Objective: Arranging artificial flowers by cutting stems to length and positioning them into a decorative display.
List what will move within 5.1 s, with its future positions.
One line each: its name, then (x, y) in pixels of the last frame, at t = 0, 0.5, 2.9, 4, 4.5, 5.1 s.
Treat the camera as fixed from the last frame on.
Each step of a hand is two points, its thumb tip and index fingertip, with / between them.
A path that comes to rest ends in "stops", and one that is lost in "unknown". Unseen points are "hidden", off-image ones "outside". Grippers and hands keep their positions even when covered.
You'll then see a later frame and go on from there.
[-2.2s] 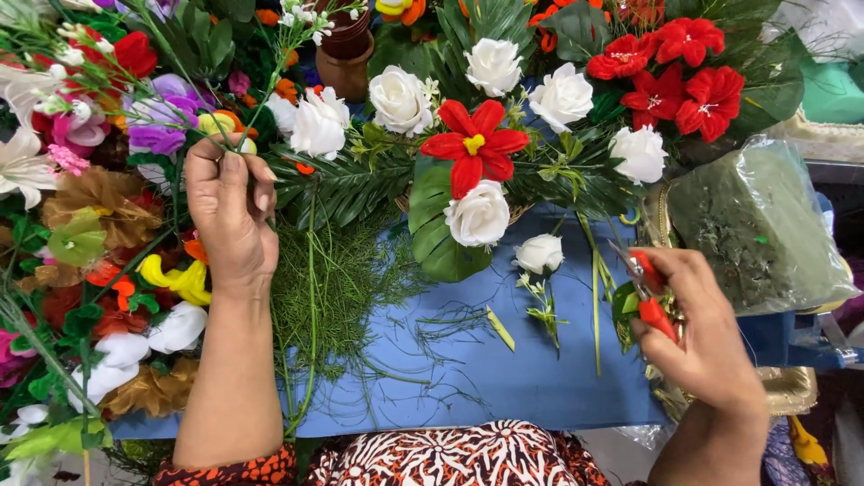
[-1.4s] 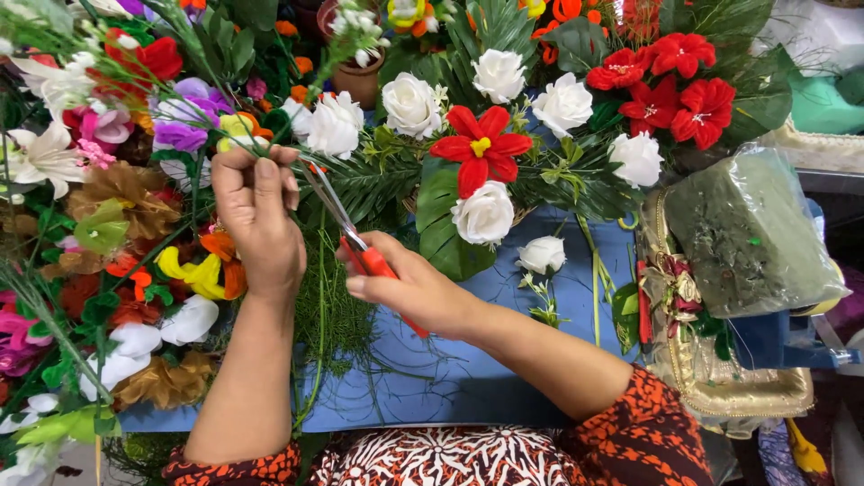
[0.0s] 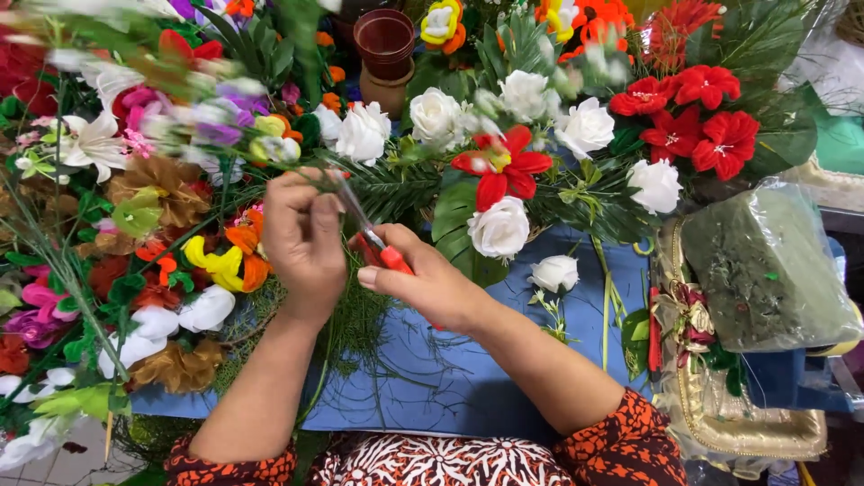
red-handled scissors: (374, 240) (367, 257) (407, 232) (392, 259) (395, 256) (396, 252)
baby's breath spray with tiny white blossoms: (290, 121) (208, 36) (264, 81) stops
white lily bloom with buds: (92, 143) (92, 143) (92, 143) hidden (72, 211) (160, 96)
bunch of long green stems with white lilies and buds: (57, 263) (57, 263) (51, 125) (131, 186) stops
left hand: (320, 191)/(332, 197) (221, 101)/(219, 105) (20, 125)/(20, 114) (257, 218)/(268, 225) (192, 189)/(187, 193) (217, 188)/(224, 179)
right hand: (361, 280)/(356, 251) (362, 292)/(354, 256) (394, 273)/(385, 220) (390, 308)/(378, 249) (393, 304)/(379, 246) (395, 300)/(381, 242)

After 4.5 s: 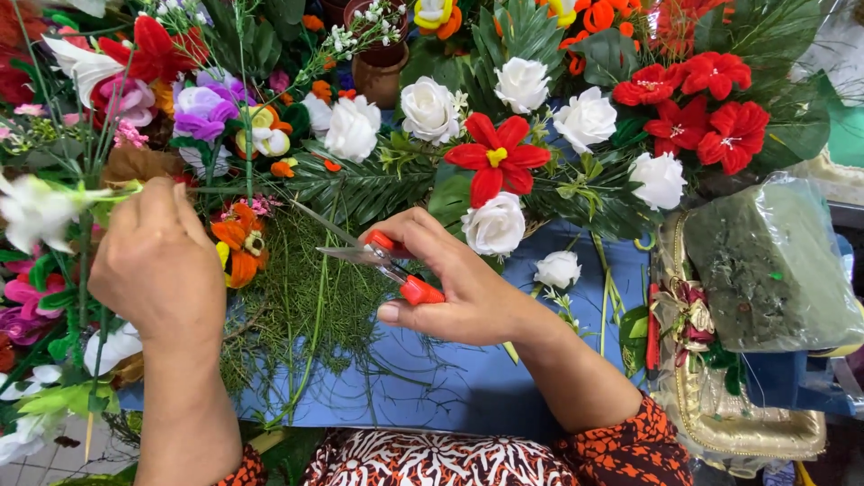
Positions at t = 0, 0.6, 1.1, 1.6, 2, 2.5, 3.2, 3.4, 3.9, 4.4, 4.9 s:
red-handled scissors: (382, 259) (383, 255) (386, 251) (380, 250) (381, 247) (379, 246) (366, 249) (372, 238) (459, 259) (528, 186) (480, 177)
white lily bloom with buds: (41, 211) (126, 88) (145, 11) (254, 46) (273, 54) stops
bunch of long green stems with white lilies and buds: (85, 196) (85, 196) (85, 196) (85, 196) (85, 196) (25, 154) (74, 175) (166, 192) (291, 222) (328, 196) (246, 168)
left hand: (173, 185)/(167, 189) (198, 185)/(205, 175) (216, 129)/(215, 105) (262, 131)/(261, 122) (82, 134)/(33, 139) (43, 157)/(43, 178) (171, 169)/(142, 163) (226, 181)/(194, 162) (315, 227)/(305, 202) (342, 197)/(337, 176) (250, 173)/(249, 162)
right hand: (379, 311)/(366, 249) (381, 307)/(368, 244) (384, 304)/(371, 241) (379, 303)/(366, 242) (379, 299)/(366, 240) (376, 296)/(367, 240) (368, 290)/(347, 239) (383, 283)/(342, 241) (452, 329)/(414, 202) (526, 250)/(458, 160) (486, 239)/(425, 168)

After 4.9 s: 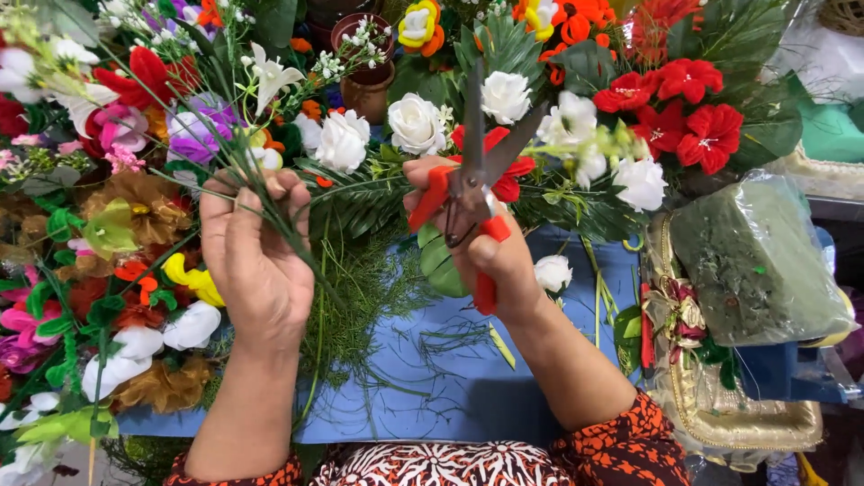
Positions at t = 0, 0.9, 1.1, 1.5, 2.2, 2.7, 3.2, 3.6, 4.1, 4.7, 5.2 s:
red-handled scissors: (471, 186) (361, 265) (355, 262) (356, 252) (343, 255) (348, 251) (355, 247) (358, 251) stops
bunch of long green stems with white lilies and buds: (257, 186) (239, 211) (219, 210) (239, 201) (241, 200) (254, 201) (280, 207) (281, 204) (286, 201) (284, 202) (304, 207)
left hand: (250, 191)/(248, 181) (238, 211)/(227, 192) (230, 212)/(214, 190) (248, 203)/(236, 183) (246, 208)/(232, 196) (278, 211)/(265, 201) (300, 221)/(294, 205) (286, 216)/(291, 186) (292, 215)/(310, 197) (287, 216)/(298, 184) (316, 219)/(337, 215)
right hand: (479, 244)/(418, 180) (369, 301)/(334, 261) (365, 301)/(337, 256) (366, 270)/(337, 256) (357, 296)/(334, 258) (357, 285)/(337, 270) (358, 283)/(342, 261) (352, 286)/(353, 270) (355, 288)/(346, 264) (348, 287)/(349, 273) (350, 289)/(349, 279)

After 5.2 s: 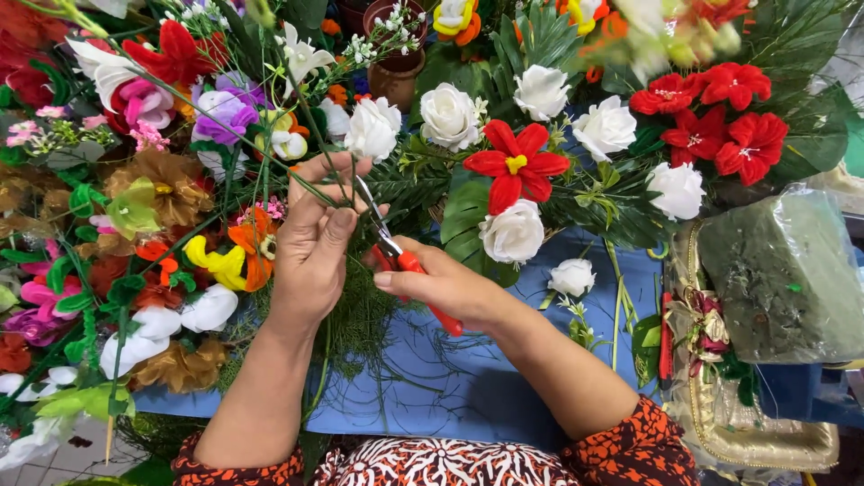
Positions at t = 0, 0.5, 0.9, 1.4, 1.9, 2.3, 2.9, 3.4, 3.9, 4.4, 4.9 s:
bunch of long green stems with white lilies and buds: (347, 203) (340, 209) (332, 208) (334, 203) (358, 213) (346, 213) (361, 213) (368, 220) (362, 220) (374, 217) (361, 212)
left hand: (345, 210)/(366, 208) (332, 210)/(355, 218) (317, 208)/(345, 207) (314, 207)/(337, 195) (371, 229)/(310, 192) (351, 223)/(343, 211) (362, 226)/(357, 224) (372, 234)/(366, 220) (368, 235)/(362, 221) (378, 233)/(372, 220) (365, 229)/(363, 222)
right hand: (373, 283)/(371, 272) (370, 288)/(370, 275) (368, 292)/(370, 284) (367, 284)/(373, 278) (375, 278)/(384, 270) (371, 282)/(381, 274) (382, 282)/(386, 271) (389, 275)/(378, 253) (388, 281)/(377, 247) (375, 275)/(365, 258) (377, 284)/(378, 273)

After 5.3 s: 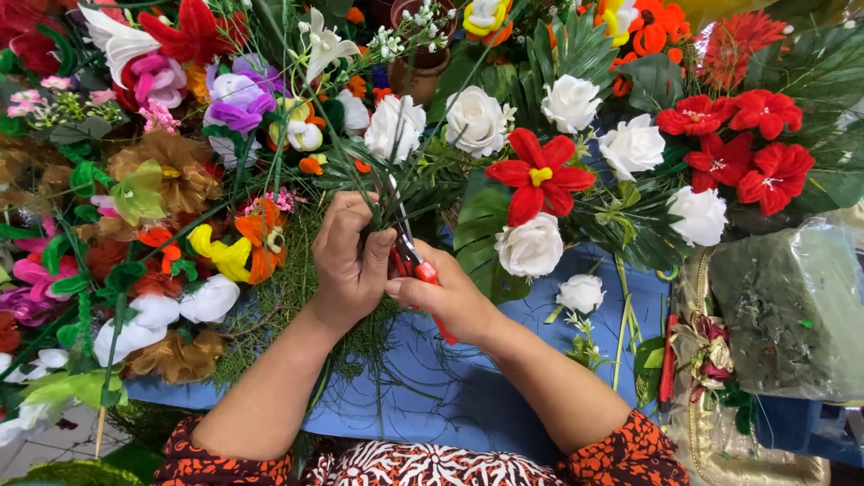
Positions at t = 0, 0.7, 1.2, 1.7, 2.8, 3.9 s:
red-handled scissors: (409, 248) (403, 247) (404, 249) (408, 242) (385, 252) (386, 244)
bunch of long green stems with white lilies and buds: (379, 213) (376, 226) (379, 228) (372, 212) (339, 205) (353, 217)
left hand: (387, 229)/(384, 223) (433, 247)/(406, 213) (423, 235)/(400, 191) (440, 347)/(381, 277) (435, 329)/(424, 281) (429, 332)/(421, 262)
right hand: (388, 290)/(391, 284) (404, 282)/(394, 272) (412, 281)/(402, 266) (395, 277)/(408, 267) (379, 283)/(385, 269) (356, 274)/(373, 263)

